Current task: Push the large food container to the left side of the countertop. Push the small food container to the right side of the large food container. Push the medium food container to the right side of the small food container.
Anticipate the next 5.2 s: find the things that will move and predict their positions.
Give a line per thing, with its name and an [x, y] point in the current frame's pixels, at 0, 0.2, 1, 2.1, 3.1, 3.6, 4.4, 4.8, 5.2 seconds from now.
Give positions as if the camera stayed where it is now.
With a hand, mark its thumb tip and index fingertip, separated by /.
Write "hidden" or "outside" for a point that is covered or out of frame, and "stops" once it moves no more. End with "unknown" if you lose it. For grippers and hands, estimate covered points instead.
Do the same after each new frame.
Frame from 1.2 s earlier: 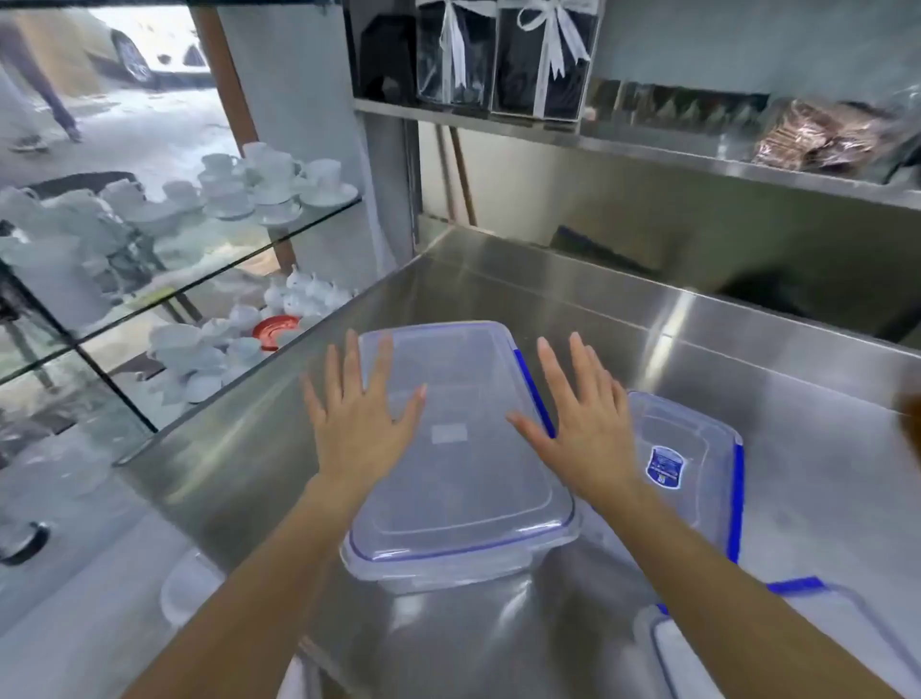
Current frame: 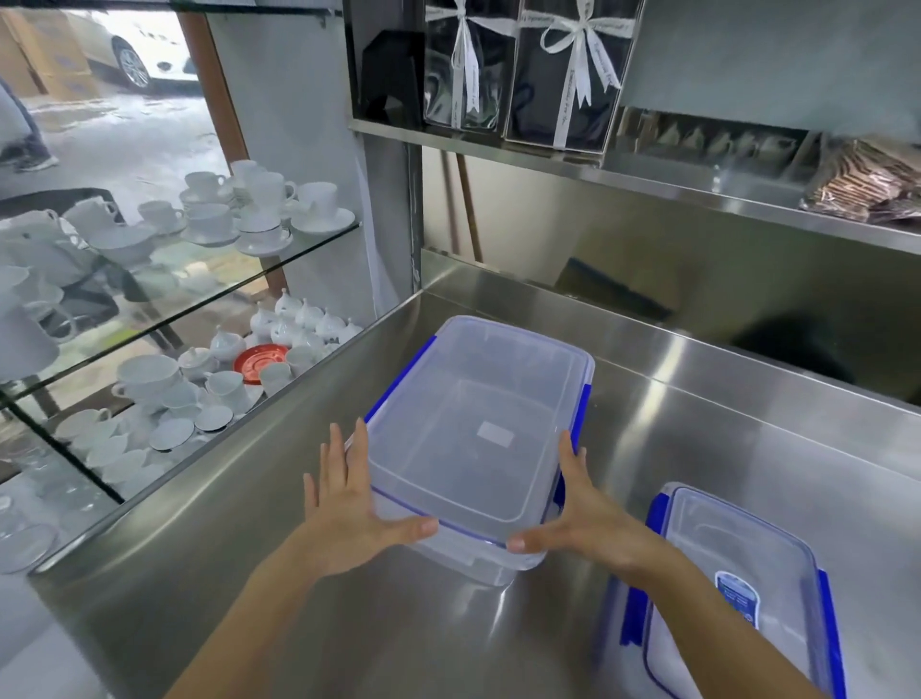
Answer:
large clear food container with blue clips: [478, 432] [487, 394] [495, 354] [486, 356] stops
small clear food container with blue label: [737, 605] [737, 605] [737, 605] [721, 574] [661, 411] [658, 401] stops
left hand: [433, 521]/[356, 413] [443, 448]/[402, 388] [486, 417]/[449, 363] [727, 630]/[680, 490] [645, 452]/[631, 400] [653, 459]/[640, 403] outside outside outside
right hand: [502, 547]/[560, 419] [506, 476]/[540, 388] [540, 412]/[572, 381] [728, 597]/[775, 536] [685, 474]/[703, 423] [692, 468]/[724, 435] outside outside outside

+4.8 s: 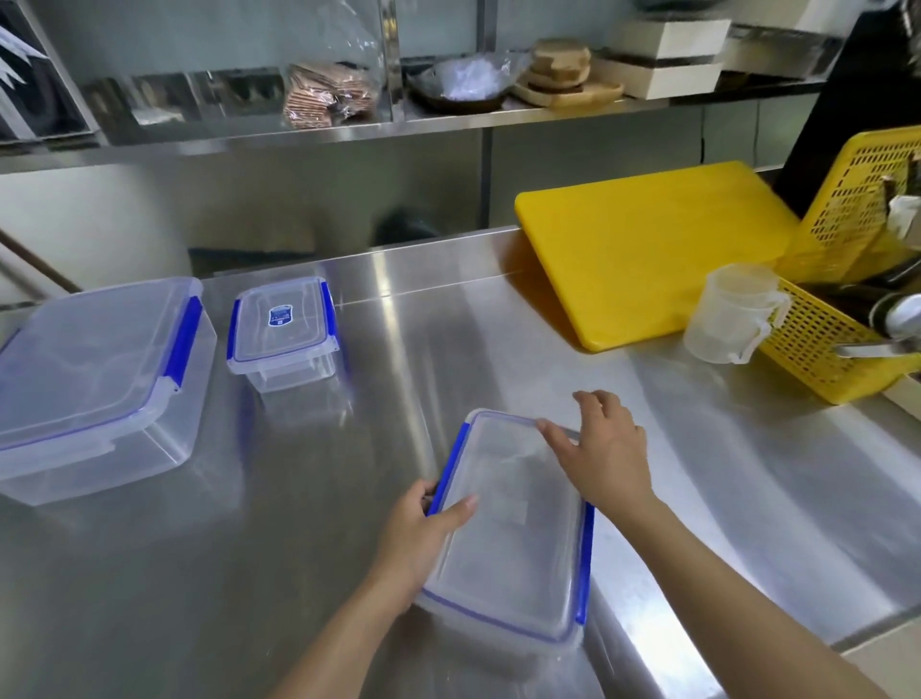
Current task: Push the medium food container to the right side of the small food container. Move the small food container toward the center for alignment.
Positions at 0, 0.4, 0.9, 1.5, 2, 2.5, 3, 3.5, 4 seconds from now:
small clear food container with blue label: [282, 329] [282, 329] [282, 329] [282, 329] [282, 329] [282, 329] [282, 329] [297, 327] [323, 314]
medium clear food container with blue clips: [511, 526] [502, 479] [475, 426] [411, 309] [402, 295] [472, 284] [472, 274] stops
left hand: [475, 497]/[459, 496] [486, 471]/[417, 440] [484, 513]/[442, 418] [410, 373]/[372, 326] [384, 324]/[365, 315] [452, 308]/[432, 298] [363, 291]/[343, 286] [281, 340]/[245, 329] [310, 328]/[270, 318]
right hand: [542, 416]/[575, 390] [517, 474]/[529, 421] [526, 509]/[520, 384] [438, 369]/[456, 294] [427, 339]/[430, 295] [498, 324]/[501, 283] [460, 295]/[473, 261] [304, 332]/[321, 301] [339, 321]/[350, 293]

